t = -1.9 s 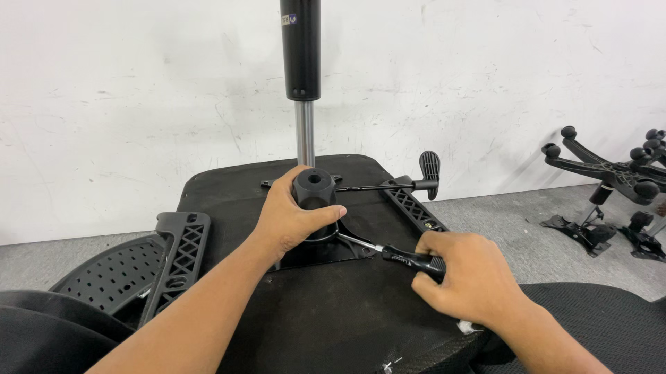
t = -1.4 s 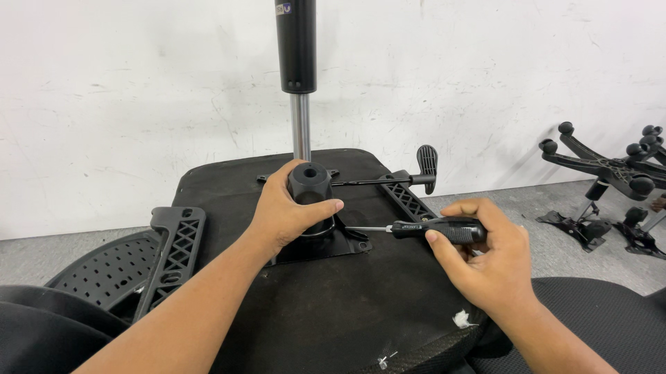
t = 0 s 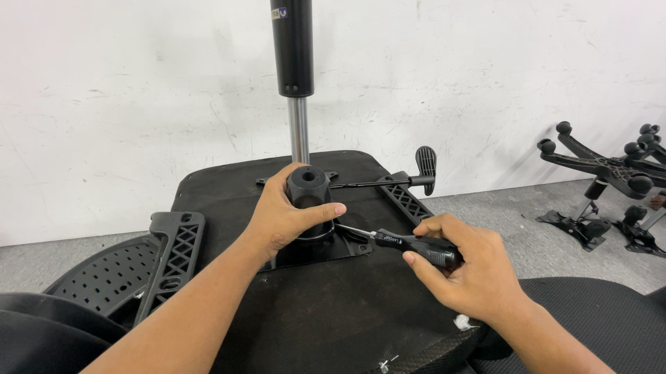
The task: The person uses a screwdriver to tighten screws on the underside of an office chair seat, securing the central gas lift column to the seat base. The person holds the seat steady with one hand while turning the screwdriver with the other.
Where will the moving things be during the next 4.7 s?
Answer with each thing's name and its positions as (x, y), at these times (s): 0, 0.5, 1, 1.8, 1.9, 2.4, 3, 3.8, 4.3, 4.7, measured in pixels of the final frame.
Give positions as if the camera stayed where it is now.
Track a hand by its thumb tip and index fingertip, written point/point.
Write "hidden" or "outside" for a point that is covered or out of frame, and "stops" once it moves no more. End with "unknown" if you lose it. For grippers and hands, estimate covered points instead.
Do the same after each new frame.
right hand: (411, 255)/(421, 235) (411, 257)/(421, 236) (407, 256)/(419, 234) (407, 260)/(410, 232) (407, 260)/(410, 232) (405, 263)/(407, 235) (403, 262)/(406, 237) (416, 246)/(424, 219) (408, 252)/(416, 225) (408, 257)/(409, 234)

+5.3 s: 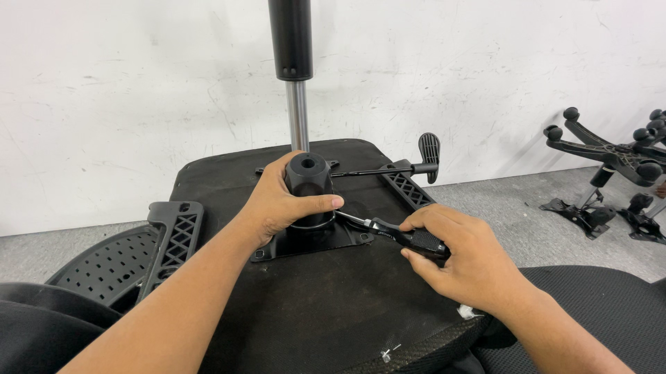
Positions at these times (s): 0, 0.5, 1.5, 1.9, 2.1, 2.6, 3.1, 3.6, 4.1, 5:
black-handled screwdriver: (395, 233) (396, 233) (396, 236) (422, 219) (436, 211) (438, 207) (447, 215) (435, 197) (447, 205) (436, 206)
black chair tilt mechanism with round tension knob: (308, 178) (309, 178) (309, 178) (308, 183) (307, 181) (300, 168) (307, 178) (307, 183) (307, 182) (324, 179)
left hand: (340, 205)/(325, 176) (339, 205)/(325, 178) (326, 203)/(323, 161) (321, 164)/(319, 174) (321, 170)/(302, 158) (365, 212)/(359, 208) (366, 232)/(369, 223) (370, 256)/(363, 228) (310, 224)/(283, 235) (352, 196)/(334, 176)
right hand: (407, 254)/(403, 228) (407, 254)/(401, 226) (397, 257)/(395, 227) (437, 214)/(447, 179) (451, 208)/(466, 170) (449, 201)/(469, 159) (470, 208)/(486, 174) (449, 183)/(460, 141) (492, 179)/(486, 170) (480, 180)/(473, 176)

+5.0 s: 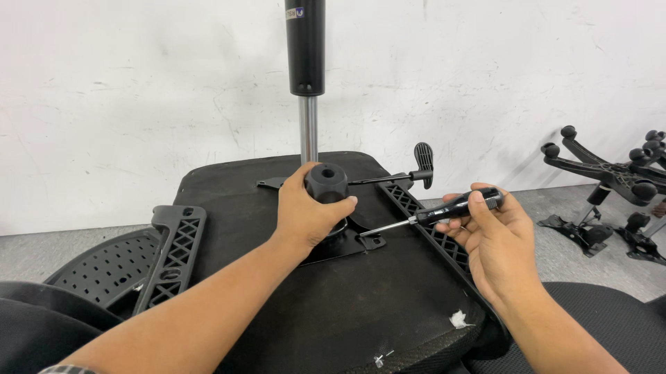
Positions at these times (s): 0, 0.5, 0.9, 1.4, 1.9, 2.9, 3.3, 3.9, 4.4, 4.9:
black-handled screwdriver: (434, 214) (432, 214) (409, 207) (381, 218) (387, 244) stops
left hand: (353, 203)/(336, 183) (351, 220)/(349, 193) (349, 216)/(349, 184) (335, 236)/(329, 172) (322, 247)/(310, 188) (327, 246)/(308, 175) (327, 244)/(311, 182) (327, 245)/(309, 175) (312, 249)/(315, 190) (327, 247)/(318, 187)
right hand: (477, 191)/(471, 187) (476, 192)/(471, 188) (429, 213)/(433, 201) (376, 225)/(372, 210) (313, 210)/(304, 179) (302, 198)/(298, 184) (304, 197)/(300, 191) (293, 185)/(305, 168) (330, 211)/(317, 187) (300, 196)/(302, 183)

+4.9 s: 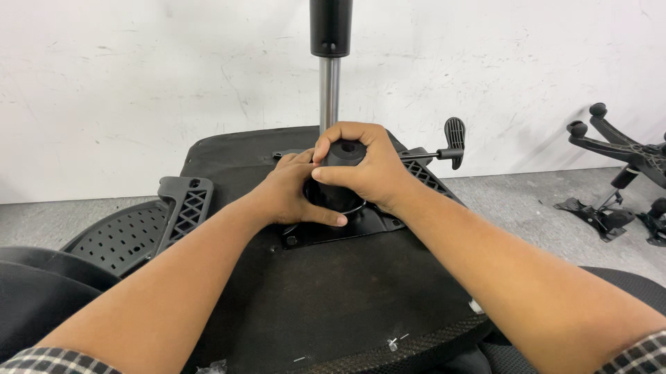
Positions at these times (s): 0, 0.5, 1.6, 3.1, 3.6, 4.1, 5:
black-handled screwdriver: (419, 224) (419, 224) hidden (398, 203) (404, 176) (397, 138) (449, 89)
left hand: (341, 229)/(333, 167) (349, 228)/(329, 165) (349, 226)/(339, 174) (376, 194)/(363, 154) (384, 185)/(363, 166) (375, 189)/(364, 164) (373, 190)/(362, 161)
right hand: (316, 175)/(319, 160) (312, 165)/(325, 152) (327, 178)/(324, 155) (400, 221)/(397, 183) (405, 182)/(426, 153) (394, 148)/(417, 111) (470, 70)/(502, 41)

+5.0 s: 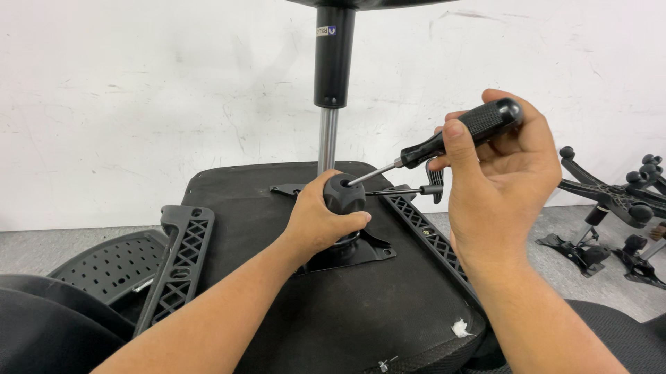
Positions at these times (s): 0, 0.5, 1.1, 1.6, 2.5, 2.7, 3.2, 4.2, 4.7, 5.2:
black-handled screwdriver: (435, 144) (411, 147) (399, 148) (383, 154) (373, 154) (375, 152) (385, 142) (387, 128) (396, 138) (390, 132)
black chair tilt mechanism with round tension knob: (344, 196) (329, 197) (325, 196) (325, 195) (323, 198) (323, 197) (322, 194) stops
left hand: (365, 219)/(355, 191) (348, 226)/(344, 199) (343, 186)/(340, 184) (341, 189)/(338, 189) (360, 215)/(338, 191) (359, 216)/(339, 189) (350, 199)/(334, 190) (347, 194)/(331, 188) (347, 182)/(332, 188) (343, 178)/(332, 184)
right hand: (452, 122)/(478, 99) (417, 130)/(440, 109) (413, 116)/(423, 143) (401, 144)/(399, 147) (381, 122)/(389, 139) (390, 126)/(395, 131) (459, 87)/(423, 123) (450, 67)/(424, 81) (489, 72)/(442, 110) (399, 108)/(412, 109)

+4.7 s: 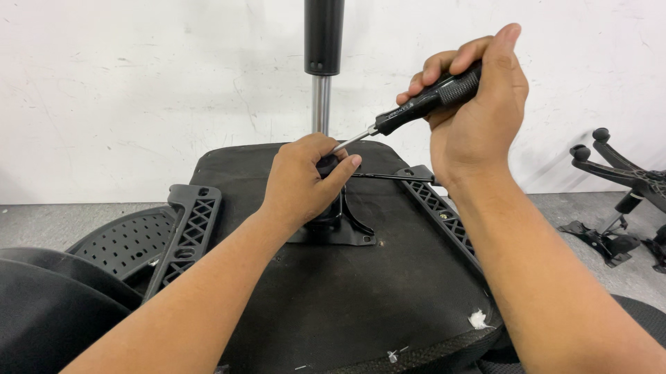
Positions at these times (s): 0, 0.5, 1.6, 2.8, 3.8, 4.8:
black-handled screwdriver: (411, 110) (404, 104) (387, 97) (375, 98) (381, 89) (389, 90)
black chair tilt mechanism with round tension knob: (329, 171) (329, 170) (325, 171) (321, 174) (313, 178) (314, 177)
left hand: (356, 161)/(340, 167) (353, 157)/(341, 163) (342, 143)/(343, 159) (351, 164)/(327, 172) (362, 173)/(324, 173) (357, 165)/(315, 162)
right hand: (522, 30)/(464, 78) (415, 75)/(429, 77) (407, 66)/(401, 54) outside/(444, 77) (392, 18)/(400, 43) (409, 70)/(392, 68)

